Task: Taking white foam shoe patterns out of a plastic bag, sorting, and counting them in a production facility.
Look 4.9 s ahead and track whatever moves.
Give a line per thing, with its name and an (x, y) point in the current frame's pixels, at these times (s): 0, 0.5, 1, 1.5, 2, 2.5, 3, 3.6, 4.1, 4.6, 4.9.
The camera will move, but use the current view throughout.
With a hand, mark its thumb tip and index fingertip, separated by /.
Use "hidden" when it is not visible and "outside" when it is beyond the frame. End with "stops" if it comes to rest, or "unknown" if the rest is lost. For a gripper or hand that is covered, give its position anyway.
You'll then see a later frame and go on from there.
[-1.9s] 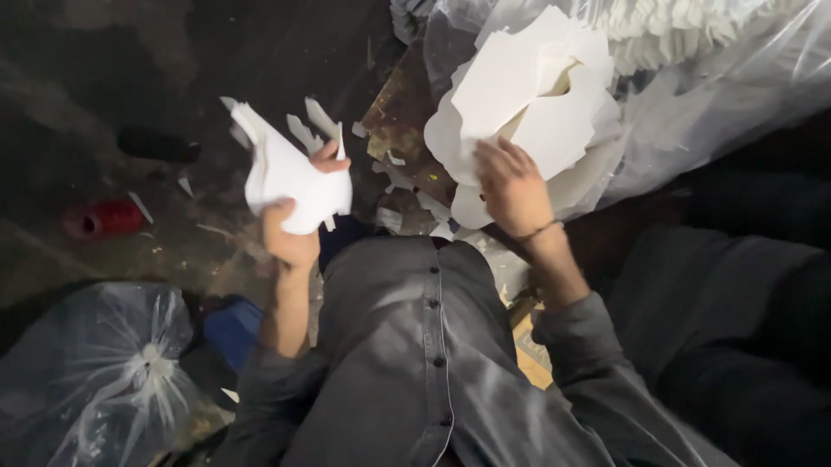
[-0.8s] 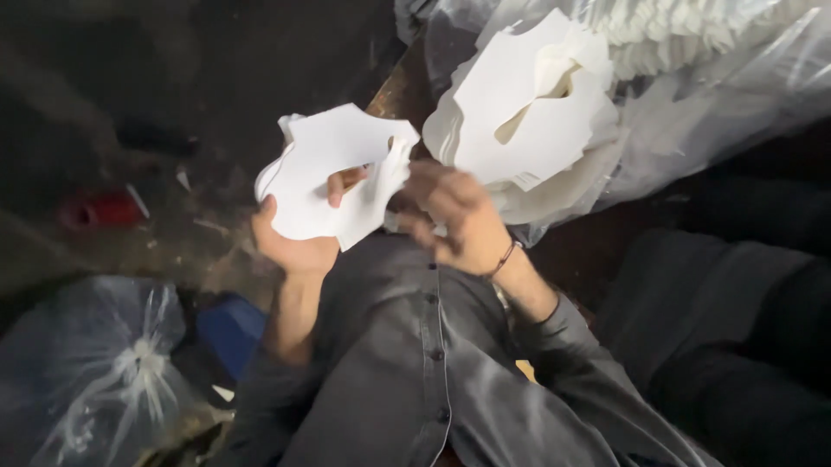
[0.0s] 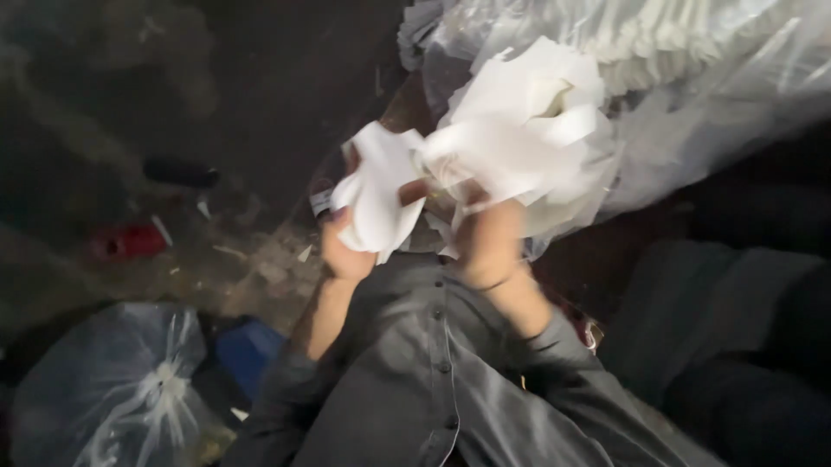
stack of white foam shoe patterns: (377, 192) (329, 194) (337, 194) (349, 196) (322, 189) (332, 197) (322, 200) (310, 197) (358, 197) (350, 221) (326, 208)
white foam shoe pattern: hidden (521, 118) (530, 111) (417, 147) hidden hidden hidden hidden hidden hidden hidden
white foam shoe pattern: hidden hidden hidden hidden (535, 89) (364, 189) hidden hidden hidden hidden hidden
white foam shoe pattern: hidden hidden hidden hidden hidden (523, 114) (545, 98) (327, 149) hidden hidden hidden
white foam shoe pattern: hidden hidden hidden hidden hidden hidden hidden (523, 119) (380, 171) hidden hidden
left hand: (342, 212)/(363, 177) (290, 216)/(311, 154) (312, 216)/(322, 149) (345, 223)/(350, 202) (303, 213)/(337, 166) (313, 223)/(338, 174) (299, 227)/(303, 159) (290, 211)/(319, 182) (328, 211)/(354, 170) (346, 245)/(346, 172) (289, 221)/(321, 176)
right hand: (459, 202)/(455, 184) (369, 272)/(357, 204) (472, 193)/(473, 166) (417, 233)/(403, 213) (529, 173)/(531, 148) (448, 175)/(462, 152) (569, 158)/(560, 143) (462, 189)/(465, 163) (356, 276)/(340, 232) (346, 272)/(324, 191) (390, 236)/(395, 157)

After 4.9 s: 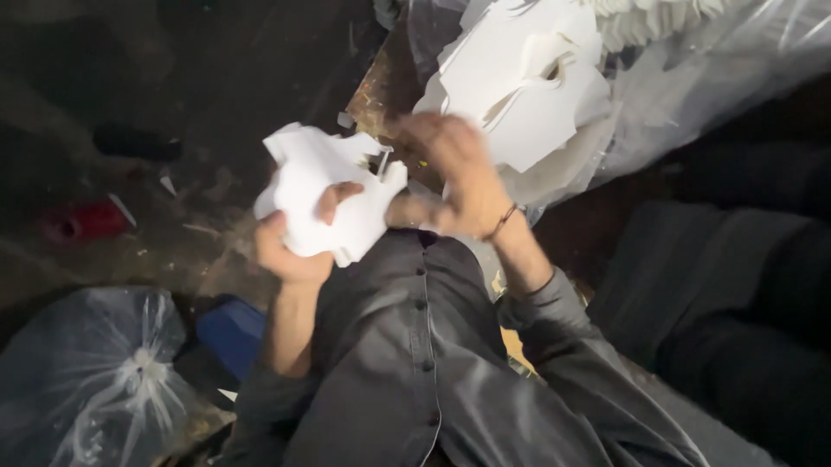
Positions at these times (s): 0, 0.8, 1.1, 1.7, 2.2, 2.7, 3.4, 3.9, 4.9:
stack of white foam shoe patterns: (327, 195) (313, 144) (355, 157) (310, 138) (326, 142) (348, 154) (349, 150) (336, 147) (318, 144)
white foam shoe pattern: (522, 84) (610, 80) (354, 97) hidden hidden hidden hidden hidden hidden
white foam shoe pattern: hidden hidden hidden (532, 90) (539, 50) (355, 124) hidden hidden hidden
white foam shoe pattern: hidden hidden hidden hidden hidden (528, 90) (354, 109) hidden hidden
white foam shoe pattern: hidden hidden hidden hidden hidden hidden (527, 97) (537, 68) (489, 93)
left hand: (291, 211)/(319, 159) (324, 157)/(304, 73) (333, 157)/(351, 120) (265, 165)/(281, 82) (300, 172)/(323, 95) (323, 176)/(348, 118) (332, 163)/(357, 125) (320, 164)/(343, 102) (325, 180)/(354, 141)
right hand: (400, 222)/(403, 136) (583, 80)/(582, 81) (389, 174)/(393, 129) (471, 161)/(479, 134) (593, 98)/(582, 82) (440, 148)/(447, 130) (392, 190)/(387, 144) (464, 151)/(473, 122) (464, 159)/(469, 115)

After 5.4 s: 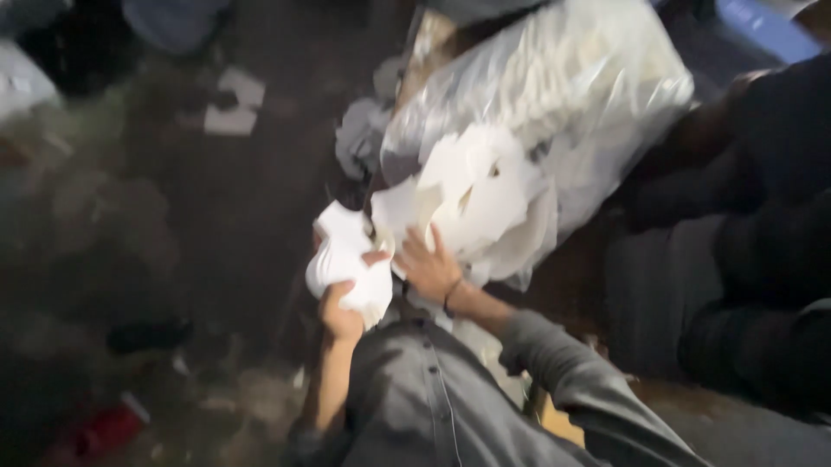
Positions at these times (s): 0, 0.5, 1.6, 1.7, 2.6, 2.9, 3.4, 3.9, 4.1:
stack of white foam shoe patterns: (348, 262) (321, 291) (326, 268) (338, 271) (334, 276) (314, 272) (342, 261) (319, 275) (311, 278)
white foam shoe pattern: hidden hidden (470, 178) (487, 195) hidden hidden hidden hidden hidden
white foam shoe pattern: hidden hidden hidden hidden hidden (458, 184) (393, 229) hidden hidden
left hand: (345, 283)/(358, 262) (322, 298)/(337, 262) (330, 287)/(315, 233) (357, 294)/(325, 231) (311, 295)/(314, 238) (290, 294)/(293, 231) (337, 291)/(356, 249) (273, 297)/(286, 242) (289, 304)/(282, 241)
right hand: (414, 277)/(397, 252) (429, 241)/(421, 229) (513, 209)/(496, 197) (445, 246)/(442, 221) (466, 169)/(479, 153) (445, 249)/(435, 232) (374, 323)/(357, 292) (393, 298)/(389, 258) (467, 239)/(452, 224)

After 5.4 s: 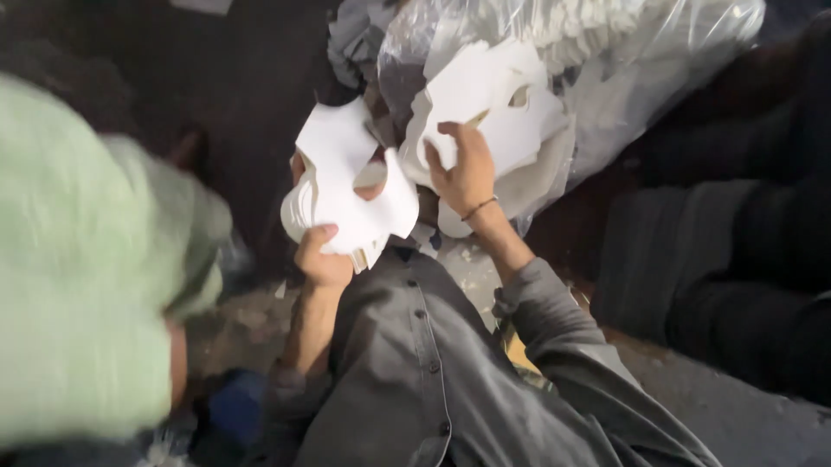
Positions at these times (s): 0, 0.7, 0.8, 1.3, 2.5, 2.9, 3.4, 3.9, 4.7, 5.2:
stack of white foam shoe patterns: (344, 201) (340, 211) (344, 194) (322, 216) (323, 204) (348, 191) (319, 202) (370, 228) (345, 198) (324, 188)
white foam shoe pattern: (487, 104) (513, 110) (373, 172) hidden hidden hidden hidden hidden hidden hidden
white foam shoe pattern: hidden hidden hidden (478, 111) (346, 144) hidden hidden hidden hidden hidden
white foam shoe pattern: hidden hidden hidden hidden (486, 110) (381, 173) hidden hidden hidden hidden
white foam shoe pattern: hidden hidden hidden hidden hidden (483, 115) (485, 107) (381, 212) hidden hidden
white foam shoe pattern: hidden hidden hidden hidden hidden hidden hidden (501, 134) (409, 155) hidden
left hand: (325, 229)/(337, 199) (324, 237)/(342, 190) (347, 236)/(356, 203) (282, 234)/(292, 165) (309, 226)/(282, 161) (358, 225)/(336, 168) (303, 231)/(284, 164) (361, 246)/(350, 183) (341, 228)/(345, 180) (307, 232)/(301, 176)
right hand: (430, 145)/(441, 127) (489, 158)/(488, 151) (369, 253)/(349, 223) (383, 209)/(387, 176) (457, 161)/(459, 149) (398, 251)/(383, 220) (536, 141)/(531, 127) (374, 203)/(381, 162) (409, 239)/(389, 201) (480, 142)/(477, 132)

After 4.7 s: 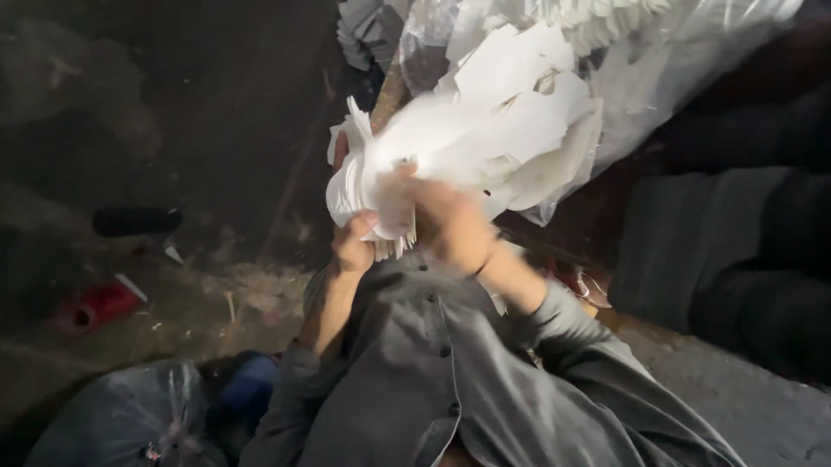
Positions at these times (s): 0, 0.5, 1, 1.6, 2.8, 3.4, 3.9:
stack of white foam shoe patterns: (366, 188) (346, 178) (376, 205) (367, 196) (381, 194) (354, 200) (358, 186)
white foam shoe pattern: hidden (532, 73) (522, 97) (519, 97) hidden hidden hidden
white foam shoe pattern: hidden hidden hidden hidden (511, 110) (552, 103) (365, 170)
left hand: (362, 218)/(366, 170) (329, 222)/(323, 165) (358, 230)/(346, 160) (354, 221)/(337, 144) (378, 221)/(369, 166) (341, 207)/(326, 152) (322, 207)/(340, 157)
right hand: (429, 231)/(411, 192) (502, 134)/(499, 124) (494, 146)/(493, 140) (572, 115)/(557, 104) (464, 215)/(433, 187) (565, 128)/(566, 116) (462, 153)/(471, 115)

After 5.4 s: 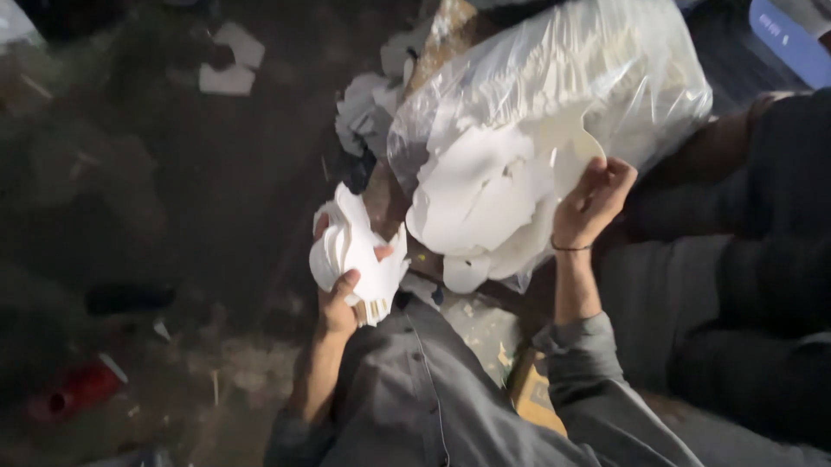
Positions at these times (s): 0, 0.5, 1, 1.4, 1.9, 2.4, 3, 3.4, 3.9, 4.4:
stack of white foam shoe patterns: (356, 257) (337, 253) (353, 248) (363, 256) (368, 263) (366, 263) (370, 239) (358, 267) (372, 255) (348, 257)
white foam shoe pattern: (558, 156) (343, 244) hidden hidden hidden hidden hidden hidden hidden hidden
white foam shoe pattern: hidden (486, 177) (475, 189) (369, 250) hidden hidden hidden hidden hidden hidden
white foam shoe pattern: hidden hidden hidden (489, 176) (493, 176) (580, 149) (374, 245) hidden hidden hidden
white foam shoe pattern: hidden hidden hidden hidden hidden hidden hidden (427, 217) (386, 246) hidden
left hand: (355, 276)/(328, 221) (316, 273)/(313, 226) (351, 275)/(330, 211) (342, 276)/(343, 231) (332, 277)/(341, 230) (318, 278)/(337, 236) (379, 269)/(379, 248) (357, 275)/(335, 223) (379, 276)/(359, 226) (350, 276)/(336, 232)
right hand: (591, 176)/(580, 179) (446, 230)/(444, 204) (430, 247)/(415, 222) (427, 219)/(436, 198) (481, 218)/(476, 210) (625, 168)/(618, 167) (393, 298)/(379, 282) (460, 225)/(453, 209) (406, 303)/(384, 290) (434, 238)/(437, 215)

